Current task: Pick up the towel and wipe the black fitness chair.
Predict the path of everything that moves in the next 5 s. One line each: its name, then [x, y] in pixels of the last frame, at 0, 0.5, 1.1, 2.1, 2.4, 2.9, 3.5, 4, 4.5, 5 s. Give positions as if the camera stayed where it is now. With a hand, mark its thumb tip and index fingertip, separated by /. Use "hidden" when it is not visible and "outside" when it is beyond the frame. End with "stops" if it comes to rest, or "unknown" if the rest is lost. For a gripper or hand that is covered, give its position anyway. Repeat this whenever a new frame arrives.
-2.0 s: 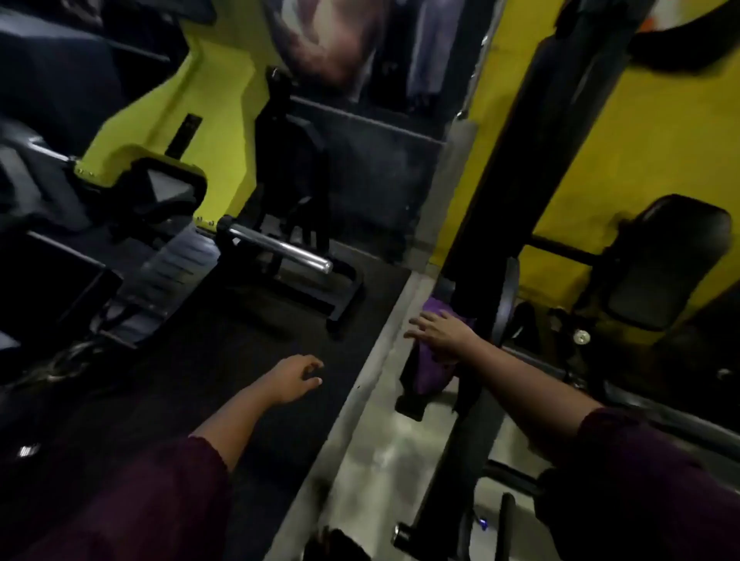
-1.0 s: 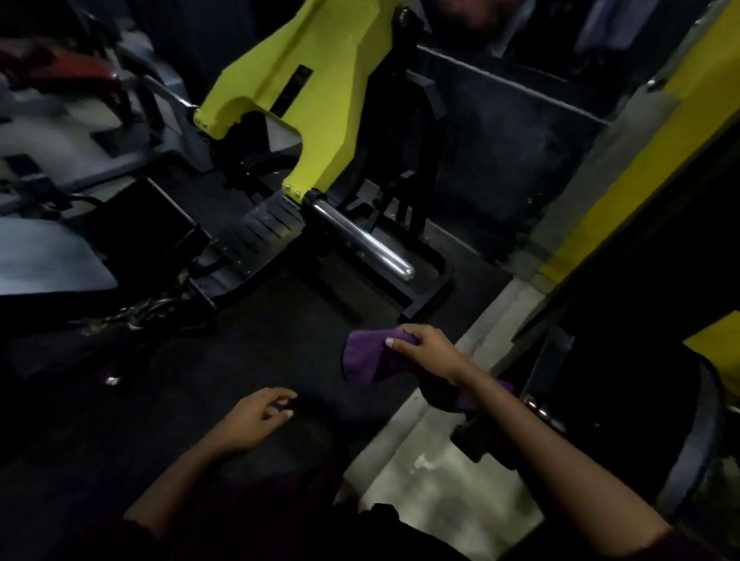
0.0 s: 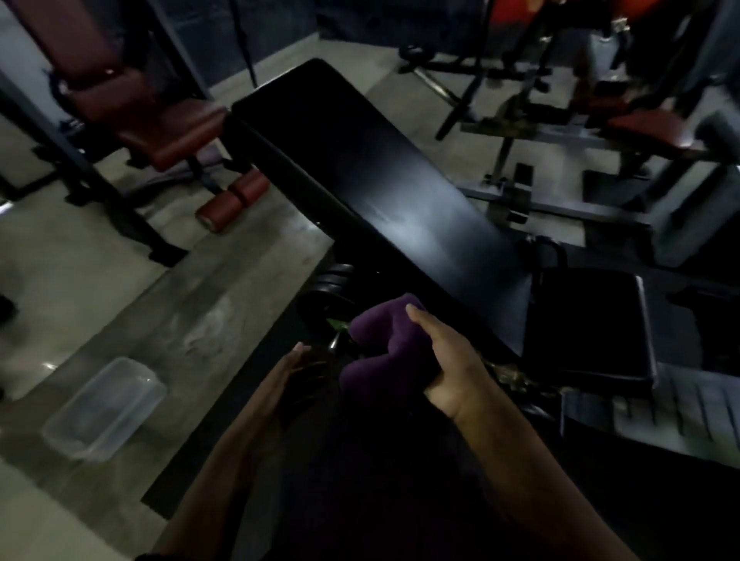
purple towel: [387, 353] [362, 231] [308, 235] [328, 157] [366, 156] [339, 88] [283, 95] [321, 64] [295, 99] [331, 110]
right hand: [404, 311]/[388, 321] [365, 195]/[351, 212] [329, 225]/[299, 194] [332, 166]/[324, 127] [357, 149]/[353, 133] [320, 65]/[320, 40] [269, 103]/[256, 83] [311, 71]/[312, 56] [280, 97]/[271, 88] [320, 118]/[323, 105]

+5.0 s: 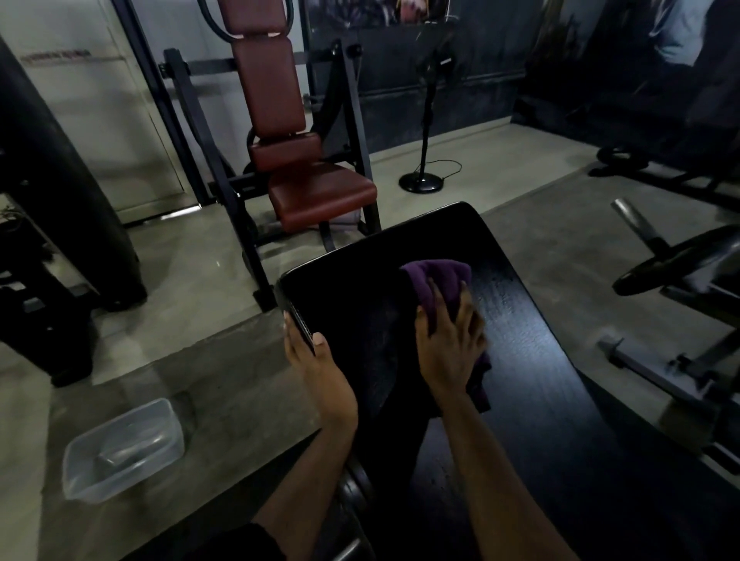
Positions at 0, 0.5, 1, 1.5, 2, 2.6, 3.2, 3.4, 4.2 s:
purple towel: [442, 303] [438, 340] [471, 377] [472, 268] [553, 338] [462, 387] [505, 527] outside [583, 485]
left hand: [313, 322]/[293, 316] [384, 379]/[356, 323] [414, 379]/[424, 339] [383, 397]/[409, 344] [409, 387]/[421, 340] [416, 369]/[424, 329] [415, 451]/[425, 410] [407, 451]/[422, 409] [406, 449]/[431, 406]
right hand: [419, 309]/[436, 285] [400, 342]/[430, 313] [440, 378]/[462, 349] [443, 267]/[462, 243] [538, 328]/[558, 313] [443, 378]/[466, 354] [476, 515]/[508, 497] outside [564, 469]/[591, 457]

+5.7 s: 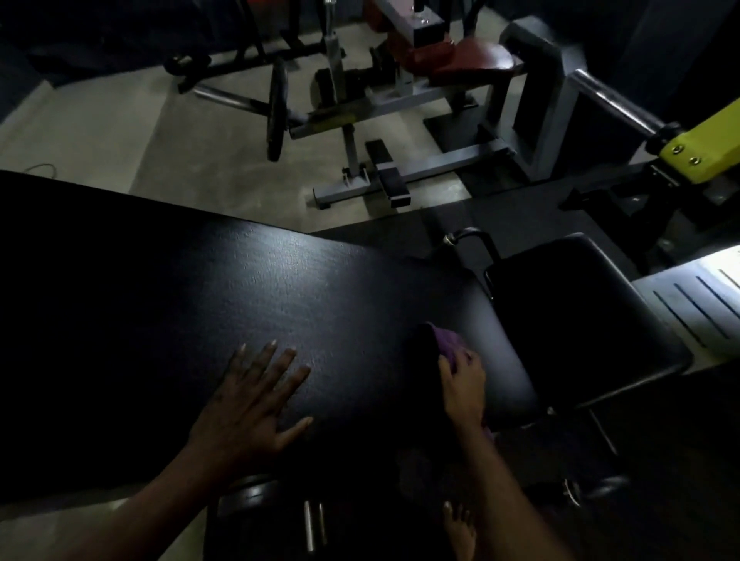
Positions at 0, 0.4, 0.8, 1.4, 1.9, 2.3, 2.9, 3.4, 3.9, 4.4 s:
purple towel: [453, 356] [341, 325] [422, 301] [339, 266] [412, 257] [407, 249] [474, 325] [444, 364] [518, 365] [432, 305]
left hand: [309, 410]/[293, 380] [308, 412]/[295, 376] [310, 411]/[298, 373] [331, 312]/[320, 288] [333, 319]/[322, 296] [331, 326]/[324, 295] [397, 352]/[390, 327] [396, 356]/[387, 331] [396, 355]/[389, 330] [411, 322]/[405, 292]
right hand: [429, 353]/[437, 343] [335, 330]/[331, 302] [411, 301]/[419, 288] [324, 267]/[326, 240] [400, 251]/[404, 242] [401, 251]/[408, 247] [459, 326]/[469, 310] [427, 379]/[433, 355] [502, 362]/[512, 348] [415, 311]/[415, 291]

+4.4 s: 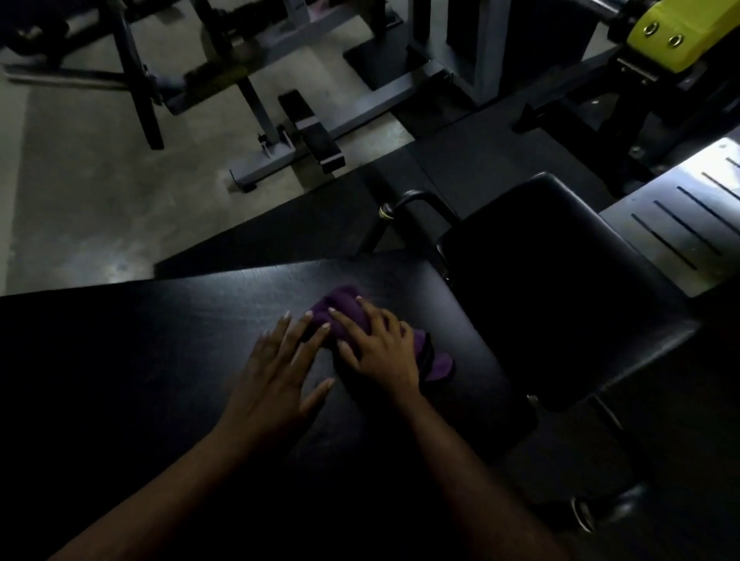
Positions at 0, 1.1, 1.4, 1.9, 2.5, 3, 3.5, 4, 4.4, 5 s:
purple towel: [364, 326] [437, 265] [459, 296] [509, 373] [417, 468] [485, 346] [385, 388] [422, 284] [364, 365] [345, 281]
left hand: [332, 372]/[321, 324] [349, 360]/[342, 324] [347, 362]/[340, 326] [353, 404]/[348, 373] [320, 464]/[310, 420] [330, 424]/[307, 395] [325, 434]/[314, 378] [327, 429]/[315, 376] [327, 431]/[310, 387] [327, 432]/[312, 385]
right hand: [341, 342]/[339, 309] [414, 252]/[423, 245] [441, 288]/[451, 281] [491, 367]/[501, 359] [375, 477]/[375, 466] [468, 347]/[476, 336] [367, 407]/[353, 376] [394, 290]/[402, 273] [357, 375]/[343, 340] [325, 301]/[317, 274]

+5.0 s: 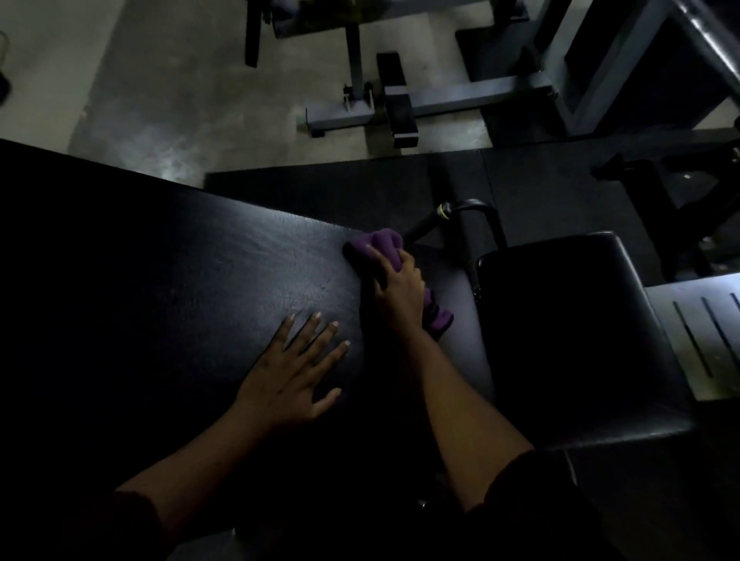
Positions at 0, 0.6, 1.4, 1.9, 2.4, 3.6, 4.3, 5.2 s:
purple towel: [391, 266] [278, 451] [244, 451] [297, 420] [290, 249] [100, 509] [45, 159] outside
left hand: [333, 390]/[331, 346] [168, 473]/[163, 428] [158, 488]/[158, 424] outside [176, 499]/[109, 554] outside outside outside
right hand: [367, 277]/[368, 250] [276, 491]/[259, 442] [215, 487]/[242, 430] [297, 462]/[303, 406] [295, 278]/[278, 241] [110, 550]/outside [12, 170]/[12, 138] outside

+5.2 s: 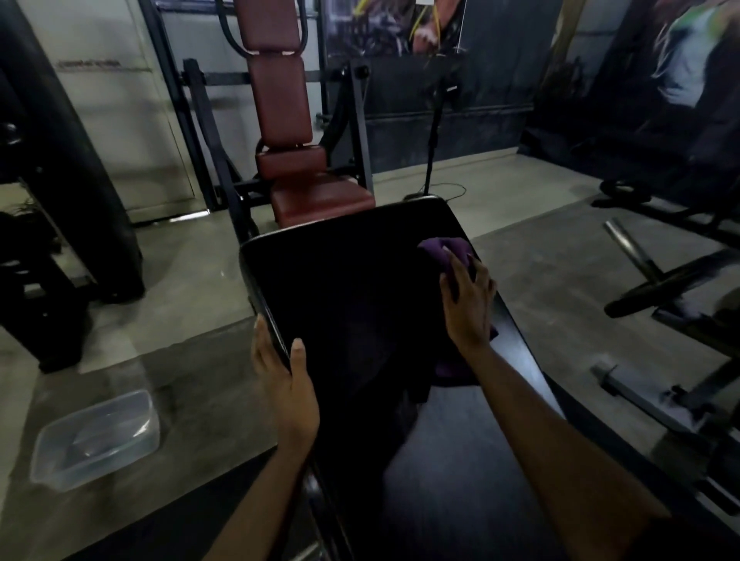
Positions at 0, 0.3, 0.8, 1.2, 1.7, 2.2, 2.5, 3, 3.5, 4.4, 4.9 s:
purple towel: [453, 278] [437, 271] [388, 268] [425, 214] [297, 266] [354, 390] [409, 235] [385, 207] [468, 234] [414, 465] outside
left hand: [297, 339]/[261, 320] [300, 331]/[266, 312] [293, 329]/[262, 309] [292, 333]/[263, 310] [279, 334]/[261, 310] [262, 334]/[237, 312] [350, 300]/[345, 266] [358, 314]/[347, 278] [360, 310]/[345, 277] [287, 466]/[300, 416] outside
right hand: [442, 273]/[448, 252] [416, 264]/[426, 246] [388, 252]/[389, 224] [402, 209]/[410, 194] [282, 283]/[269, 251] [342, 409]/[325, 375] [397, 246]/[400, 218] [368, 209]/[368, 198] [459, 232]/[472, 225] [409, 491]/[417, 447] outside

